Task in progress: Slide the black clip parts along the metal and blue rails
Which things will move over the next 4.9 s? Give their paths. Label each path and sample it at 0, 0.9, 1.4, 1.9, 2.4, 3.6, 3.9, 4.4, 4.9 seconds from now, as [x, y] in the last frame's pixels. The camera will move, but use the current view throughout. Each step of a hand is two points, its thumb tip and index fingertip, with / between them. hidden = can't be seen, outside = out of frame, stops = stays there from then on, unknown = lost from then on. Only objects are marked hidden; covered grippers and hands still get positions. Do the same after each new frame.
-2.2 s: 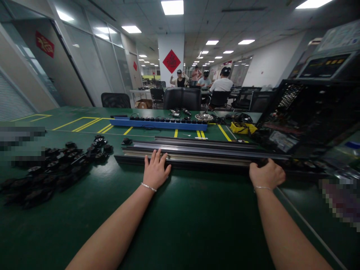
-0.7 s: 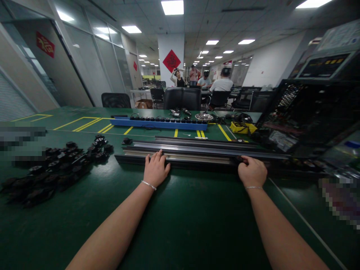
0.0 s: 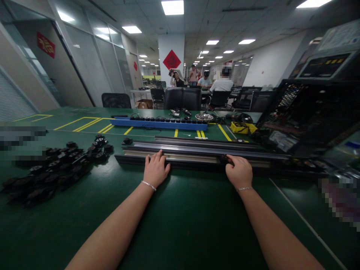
black plastic clip: [223, 159] [212, 158] [207, 158] [200, 157] [195, 157] [185, 155] [180, 154] [173, 153] [165, 153]
left hand: [169, 164]/[167, 158] [169, 164]/[167, 158] [169, 164]/[167, 158] [173, 166]/[170, 154] [197, 178]/[200, 160] [191, 170]/[191, 156] [186, 170]/[186, 156] [178, 168]/[179, 155] [169, 167]/[170, 154]
right hand: [231, 165]/[226, 156] [221, 167]/[215, 156] [217, 168]/[210, 156] [211, 171]/[204, 157] [210, 174]/[201, 156] [216, 169]/[210, 155] stops

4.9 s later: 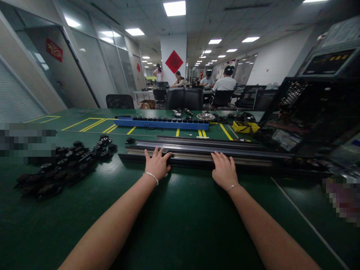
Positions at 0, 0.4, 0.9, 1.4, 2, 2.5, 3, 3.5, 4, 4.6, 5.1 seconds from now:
black plastic clip: [166, 151] [162, 151] [156, 150] [149, 150] [141, 149] [135, 149] [129, 149] [125, 149] [119, 149] [115, 149] [112, 149]
left hand: [170, 165]/[171, 153] [167, 165]/[168, 153] [160, 164]/[162, 152] [153, 163]/[155, 152] [146, 162]/[147, 151] [140, 162]/[140, 150] [135, 161]/[135, 150] [130, 161]/[130, 150] [123, 159]/[124, 149] [122, 156]/[121, 148] [115, 151]/[115, 150]
right hand: [217, 167]/[212, 154] [217, 167]/[212, 154] [217, 167]/[212, 154] [218, 167]/[212, 154] [218, 168]/[212, 154] [218, 167]/[212, 154] [218, 168]/[212, 155] [218, 168]/[212, 156] [218, 168]/[212, 157] [218, 168]/[212, 160] [217, 169]/[211, 163]

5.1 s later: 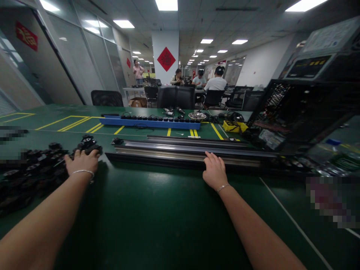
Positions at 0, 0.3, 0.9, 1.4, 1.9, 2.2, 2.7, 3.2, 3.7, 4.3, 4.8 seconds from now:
black plastic clip: hidden hidden hidden [264, 159] [260, 160] [256, 159] [249, 159] [243, 159] [238, 159] [230, 159] [225, 159]
left hand: [100, 154]/[101, 152] [99, 158]/[99, 155] [111, 155]/[111, 149] [160, 163]/[155, 148] [157, 167]/[154, 154] stops
right hand: [208, 169]/[203, 163] [209, 170]/[203, 163] [238, 156]/[240, 149] [257, 160]/[270, 154] [254, 160]/[262, 153] [252, 160]/[256, 154] [248, 161]/[248, 154] [248, 162]/[244, 154] [245, 162]/[240, 153] [236, 162]/[231, 154] [232, 162]/[226, 154]

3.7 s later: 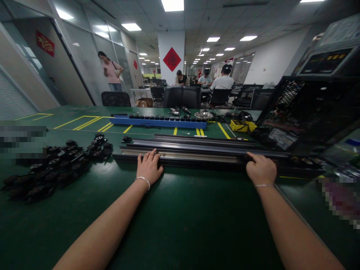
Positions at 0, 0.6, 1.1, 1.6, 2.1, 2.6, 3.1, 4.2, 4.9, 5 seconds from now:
black plastic clip: [245, 158] [237, 158] [232, 158] [226, 158] [220, 157] [214, 157] [207, 156] [199, 154] [188, 153] [187, 152]
right hand: [252, 162]/[248, 153] [243, 162]/[238, 154] [239, 161]/[233, 154] [234, 161]/[228, 153] [227, 162]/[220, 153] [220, 164]/[214, 152] [214, 166]/[208, 151] [213, 171]/[207, 153] [213, 170]/[208, 153] unknown

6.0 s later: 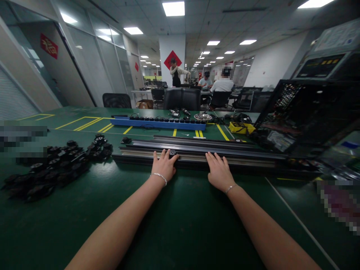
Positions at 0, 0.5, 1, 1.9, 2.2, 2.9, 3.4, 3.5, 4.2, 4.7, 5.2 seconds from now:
black plastic clip: [173, 152] [167, 152] [163, 152] [157, 151] [153, 151] [145, 151] [139, 150] [136, 150] [126, 149] [121, 150] [115, 150]
left hand: [174, 167]/[178, 155] [168, 167]/[173, 155] [165, 167]/[169, 154] [158, 165]/[162, 154] [154, 165]/[158, 154] [147, 164]/[150, 153] [141, 164]/[144, 152] [139, 163]/[142, 152] [129, 162]/[131, 151] [124, 162]/[127, 151] [117, 160]/[120, 150]

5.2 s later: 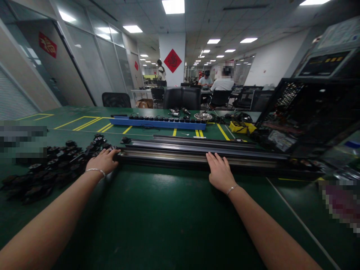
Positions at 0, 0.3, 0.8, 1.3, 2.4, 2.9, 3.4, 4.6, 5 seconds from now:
black plastic clip: [114, 150] [109, 150] [101, 153] [97, 157] hidden hidden hidden hidden hidden
black plastic clip: hidden hidden hidden hidden [283, 163] [272, 162] [261, 162] [236, 160] [230, 159]
left hand: [116, 160]/[119, 150] [114, 159]/[115, 150] [108, 158]/[106, 153] [102, 161]/[102, 158] [161, 156]/[160, 149] stops
right hand: [214, 171]/[207, 155] [214, 171]/[207, 155] [213, 171]/[207, 155] [250, 157]/[254, 147] [277, 165]/[285, 160] [277, 167]/[276, 158] [272, 164]/[267, 159] [249, 163]/[241, 159] [244, 162]/[236, 159]

